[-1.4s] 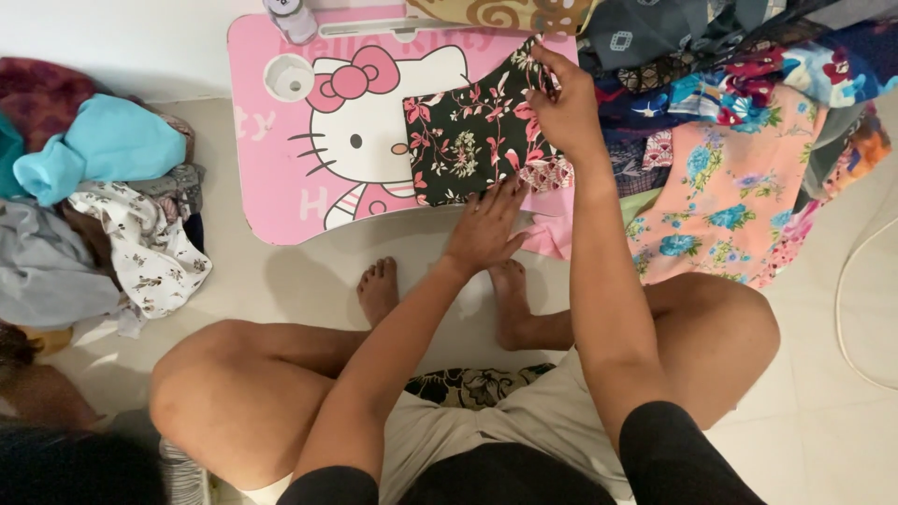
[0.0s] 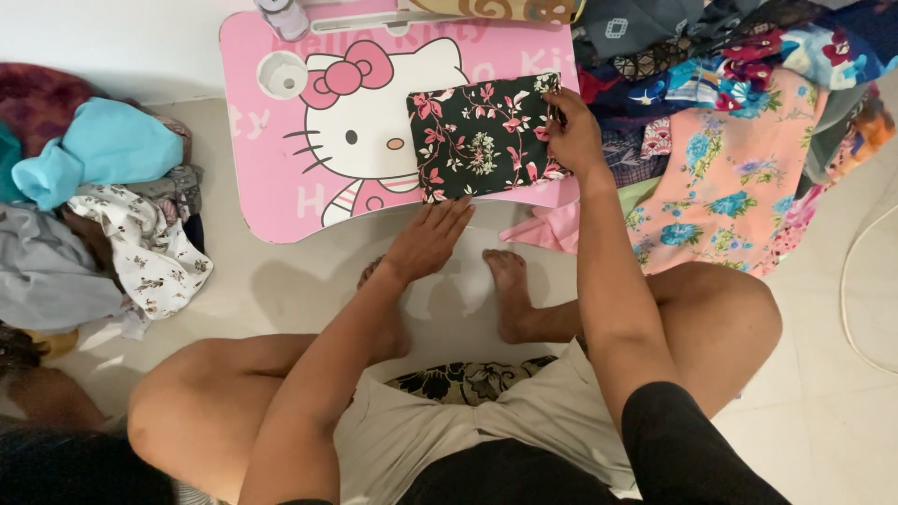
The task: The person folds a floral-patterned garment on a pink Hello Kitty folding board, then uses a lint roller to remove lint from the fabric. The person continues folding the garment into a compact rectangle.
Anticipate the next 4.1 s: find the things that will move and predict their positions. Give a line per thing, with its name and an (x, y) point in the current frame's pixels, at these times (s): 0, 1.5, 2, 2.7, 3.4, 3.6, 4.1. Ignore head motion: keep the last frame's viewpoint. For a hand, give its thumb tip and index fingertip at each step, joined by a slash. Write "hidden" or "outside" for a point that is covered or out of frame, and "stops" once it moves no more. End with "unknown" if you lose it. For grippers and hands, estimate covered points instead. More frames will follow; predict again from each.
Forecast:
black floral garment: (485, 137) (471, 117) (462, 133) (475, 154) (472, 141) (468, 130) (470, 126)
left hand: (450, 232)/(471, 207) (413, 151)/(392, 127) (423, 187)/(399, 173) (425, 96)/(420, 80) (418, 114)/(407, 100) (407, 147)/(400, 140) (443, 199)/(418, 177)
right hand: (554, 122)/(543, 95) (509, 203)/(481, 172) (510, 150)/(504, 138) (514, 81)/(510, 70) (477, 119)/(469, 89) (447, 154)/(431, 121) (422, 157)/(440, 150)

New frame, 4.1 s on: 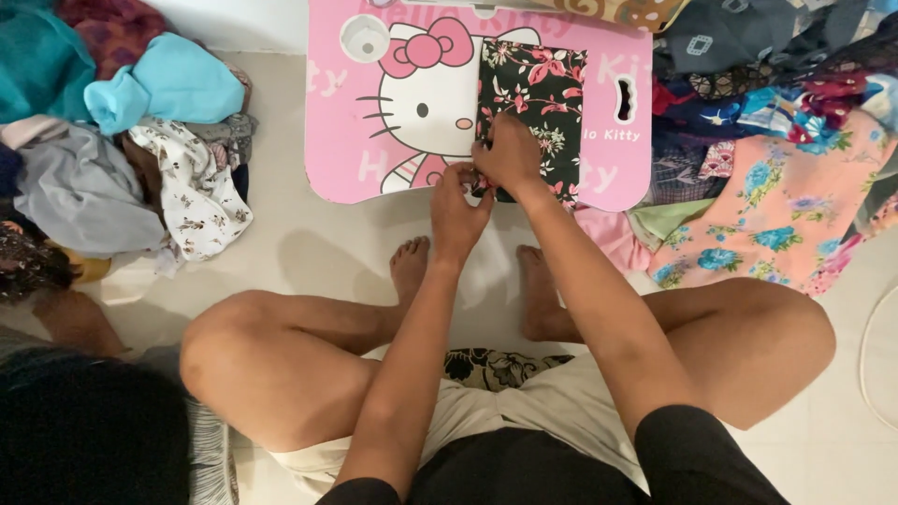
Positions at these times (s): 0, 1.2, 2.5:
left hand: (490, 192)/(469, 166) (486, 188)/(478, 192) (513, 109)/(506, 73)
right hand: (474, 147)/(493, 142) (496, 130)/(504, 135) (549, 131)/(565, 86)

